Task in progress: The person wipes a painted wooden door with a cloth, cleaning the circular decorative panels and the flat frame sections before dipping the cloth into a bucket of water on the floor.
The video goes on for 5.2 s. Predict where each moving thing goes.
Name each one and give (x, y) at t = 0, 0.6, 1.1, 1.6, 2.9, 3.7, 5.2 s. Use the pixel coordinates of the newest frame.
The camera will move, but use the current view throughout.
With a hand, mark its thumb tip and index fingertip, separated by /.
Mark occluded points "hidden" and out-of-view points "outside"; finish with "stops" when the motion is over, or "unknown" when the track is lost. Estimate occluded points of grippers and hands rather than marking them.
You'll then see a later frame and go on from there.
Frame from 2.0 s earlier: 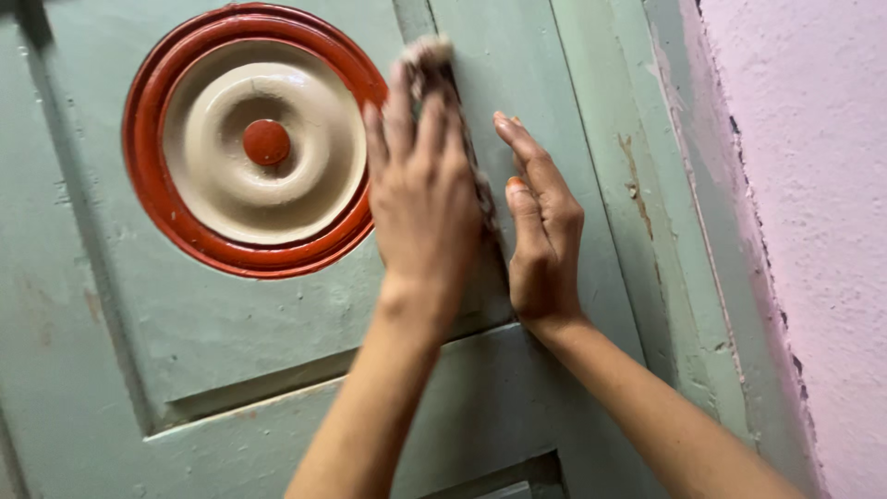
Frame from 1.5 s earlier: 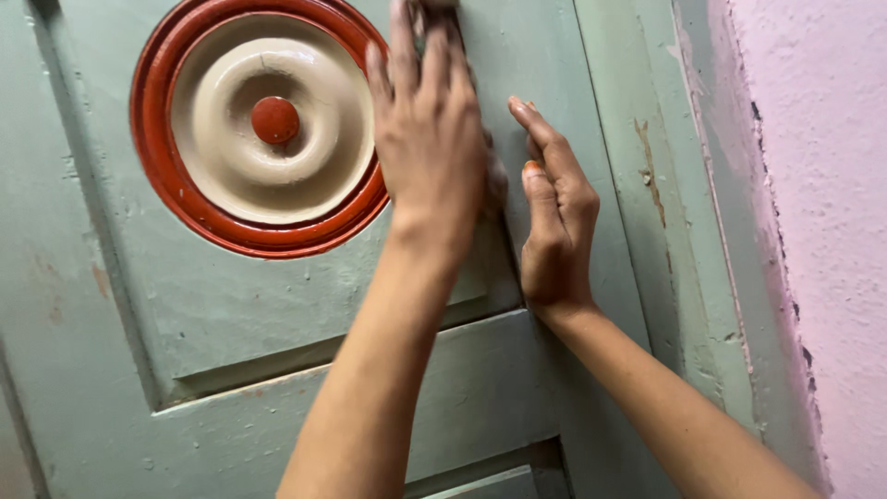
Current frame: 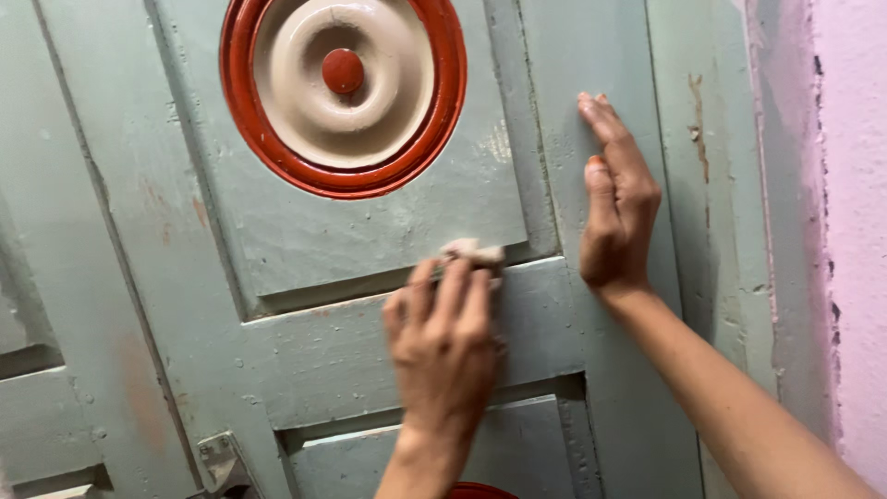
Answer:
crumpled beige cleaning cloth: (468, 274) (521, 273) (268, 346) (313, 323) (224, 345) stops
left hand: (468, 299)/(471, 268) (526, 299)/(522, 264) (254, 358)/(259, 325) (322, 345)/(315, 312) (235, 358)/(227, 335) (231, 355)/(231, 335) (229, 359)/(228, 343)
right hand: (600, 165)/(586, 102) (592, 173)/(581, 115) (546, 213)/(535, 158) (363, 324)/(355, 303) (283, 346)/(279, 327) (284, 349)/(278, 325) (283, 355)/(276, 332)

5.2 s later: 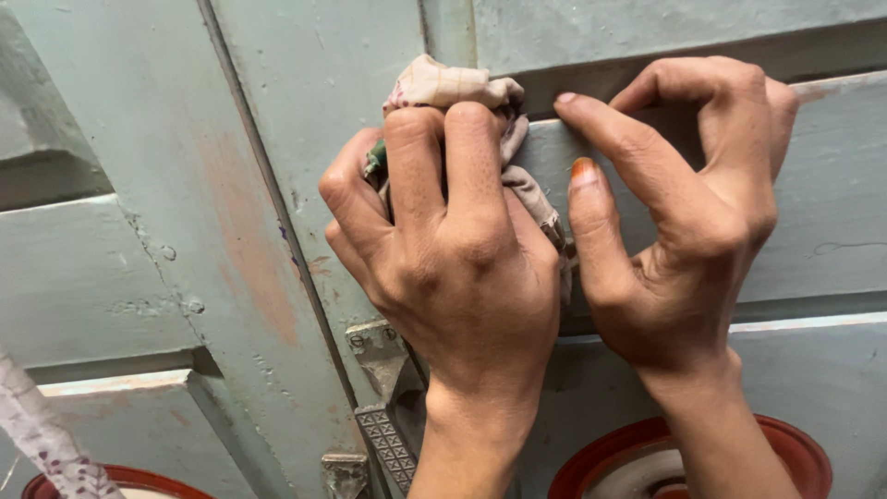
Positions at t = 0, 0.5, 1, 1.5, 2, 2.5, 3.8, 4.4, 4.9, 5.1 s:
crumpled beige cleaning cloth: (468, 139) (467, 142) (479, 81) outside hidden hidden hidden hidden hidden hidden
left hand: (482, 169)/(492, 128) (495, 166)/(469, 124) (560, 152)/(496, 27) outside unknown
right hand: (580, 176)/(573, 122) (583, 176)/(577, 125) (618, 158)/(603, 95) (623, 60)/outside unknown

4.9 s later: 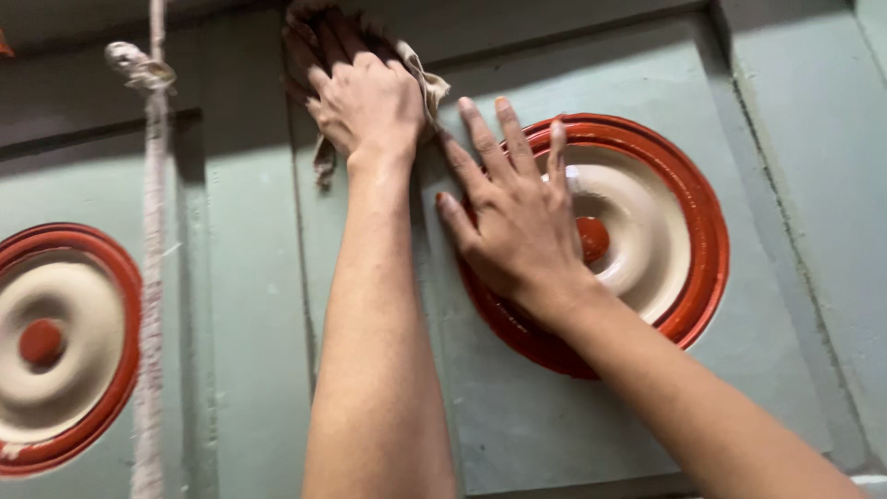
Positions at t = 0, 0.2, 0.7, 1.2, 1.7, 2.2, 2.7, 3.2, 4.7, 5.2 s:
crumpled beige cleaning cloth: (374, 76) (442, 52) (383, 55) (445, 48) (609, 26) (662, 22) (717, 14) hidden outside outside
left hand: (389, 48)/(367, 63) (458, 25)/(444, 50) (393, 54)/(380, 65) (454, 28)/(437, 38) (634, 6)/outside outside outside unknown
right hand: (442, 198)/(448, 133) (447, 196)/(458, 121) (462, 193)/(469, 125) (634, 123)/(648, 41) (680, 52)/outside (755, 9)/outside (805, 37)/outside (841, 122)/(871, 24) outside outside

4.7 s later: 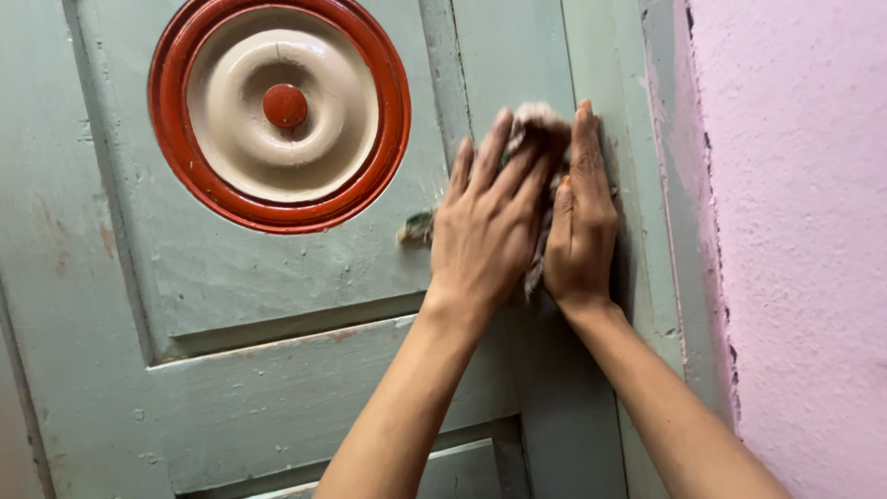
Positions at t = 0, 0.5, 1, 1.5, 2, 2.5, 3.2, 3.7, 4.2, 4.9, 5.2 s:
crumpled beige cleaning cloth: (524, 164) (530, 144) (540, 261) (540, 245) (445, 336) (427, 341) (291, 374) (213, 398) (276, 378) (159, 419) (229, 327)
left hand: (535, 195)/(546, 135) (554, 181)/(553, 118) (547, 296)/(557, 233) (550, 288)/(562, 232) (459, 378)/(471, 310) (411, 397)/(434, 323) (299, 422)/(294, 357) (250, 452)/(207, 381) (277, 413)/(281, 367) (175, 431)/(158, 383) (259, 347)/(235, 292)
right hand: (573, 181)/(585, 113) (575, 202)/(581, 133) (586, 243)/(590, 173) (583, 251)/(591, 182) (591, 261)/(592, 192) (576, 269)/(574, 202) (450, 344)/(435, 308) (448, 342)/(452, 332) (447, 343)/(446, 331) (450, 348)/(445, 327) (446, 346)/(441, 323)

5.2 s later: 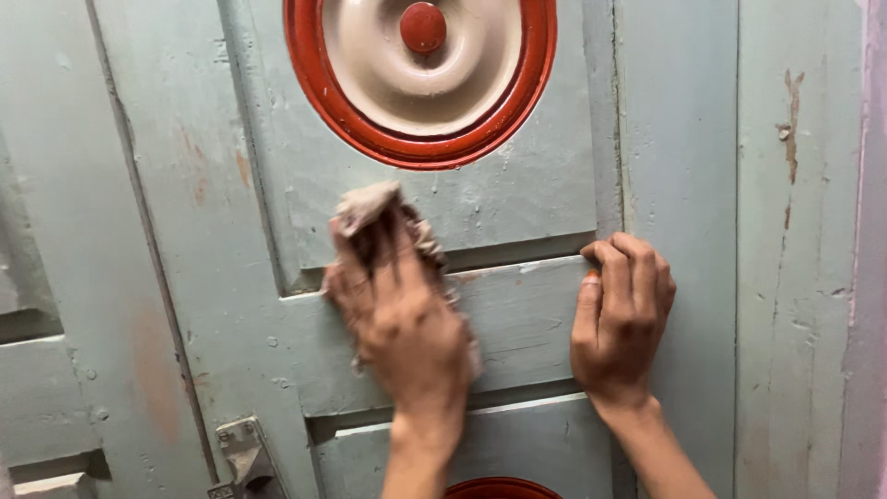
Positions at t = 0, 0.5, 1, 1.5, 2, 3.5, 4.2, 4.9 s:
crumpled beige cleaning cloth: (391, 243) (503, 212) (399, 195) (542, 174) (347, 187) (364, 137) outside (542, 108)
left hand: (419, 263)/(395, 208) (512, 246)/(512, 192) (442, 209)/(402, 152) (550, 210)/(558, 141) (392, 208)/(342, 146) (401, 154)/(364, 76) outside (563, 169)/(573, 82)
right hand: (593, 278)/(589, 254) (596, 274)/(595, 252) (595, 272)/(590, 252) (595, 275)/(594, 248) (598, 274)/(597, 258) (514, 181)/(537, 95) (576, 154)/(588, 79) (594, 171)/(610, 82)

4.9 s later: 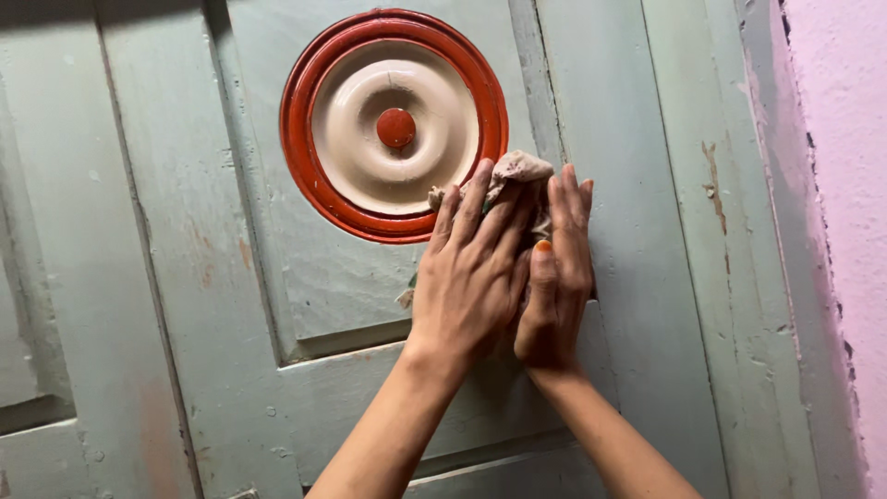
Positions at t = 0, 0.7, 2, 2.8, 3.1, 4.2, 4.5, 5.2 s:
crumpled beige cleaning cloth: (506, 201) (416, 46) (344, 70) (399, 101) (456, 127) (446, 132) (386, 128) (434, 232)
left hand: (530, 249)/(528, 180) (430, 3)/outside (349, 60)/(325, 6) (409, 94)/(394, 53) (467, 146)/(469, 89) (465, 140)/(464, 86) (396, 111)/(385, 75) (435, 227)/(428, 195)
right hand: (549, 248)/(556, 178) (501, 187)/(530, 120) (502, 189)/(529, 127) (494, 195)/(512, 139) (495, 201)/(513, 144) (488, 209)/(507, 153) stops

